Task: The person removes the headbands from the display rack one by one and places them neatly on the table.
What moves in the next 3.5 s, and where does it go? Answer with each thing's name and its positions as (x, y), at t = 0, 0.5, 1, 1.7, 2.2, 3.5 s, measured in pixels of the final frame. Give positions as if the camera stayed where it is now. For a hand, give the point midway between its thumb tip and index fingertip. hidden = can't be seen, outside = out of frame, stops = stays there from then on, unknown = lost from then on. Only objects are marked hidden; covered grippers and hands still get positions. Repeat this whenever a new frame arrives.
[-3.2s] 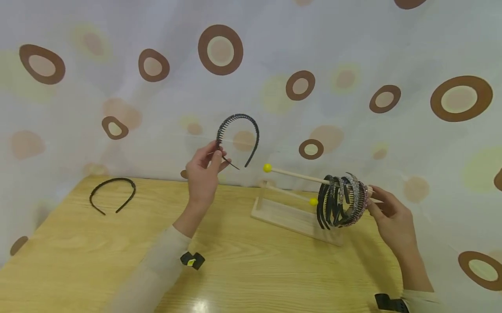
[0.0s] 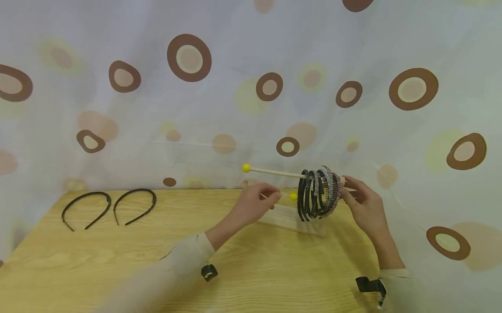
black toothed headband: (301, 195) (303, 195) (305, 194) (298, 188) (291, 180) hidden

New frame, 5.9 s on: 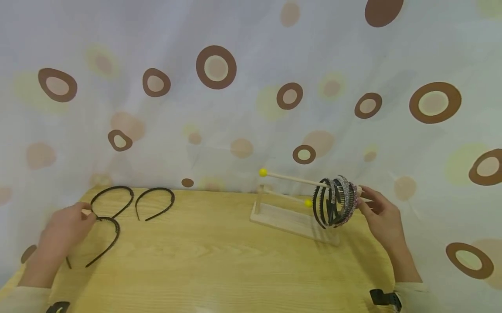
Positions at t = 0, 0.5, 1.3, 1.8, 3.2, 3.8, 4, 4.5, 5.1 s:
black headband with small rhinestones: hidden hidden (329, 200) (334, 199) (312, 166) (276, 147) (262, 164) (192, 217) (143, 238)

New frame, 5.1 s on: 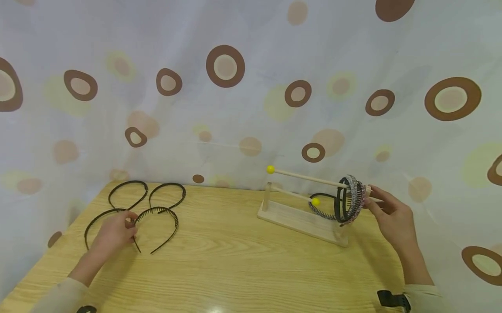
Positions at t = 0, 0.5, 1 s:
left hand: (149, 221) (144, 214) (182, 201)

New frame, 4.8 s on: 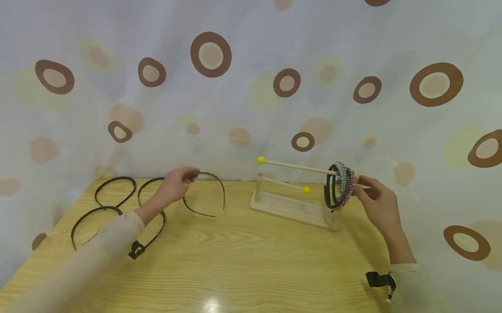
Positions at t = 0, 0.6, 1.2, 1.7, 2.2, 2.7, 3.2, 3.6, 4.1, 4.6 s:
black comb headband with studs: (204, 194) (192, 192) stops
silver rhinestone headband: (342, 184) (342, 184) (342, 184) (342, 184) (342, 184) (339, 185) (334, 186) (325, 179) (319, 164) (299, 161)
left hand: (203, 175) (196, 174) (201, 174) (234, 175) (306, 187) (344, 185) (342, 185) (336, 180) (324, 168) (291, 159)

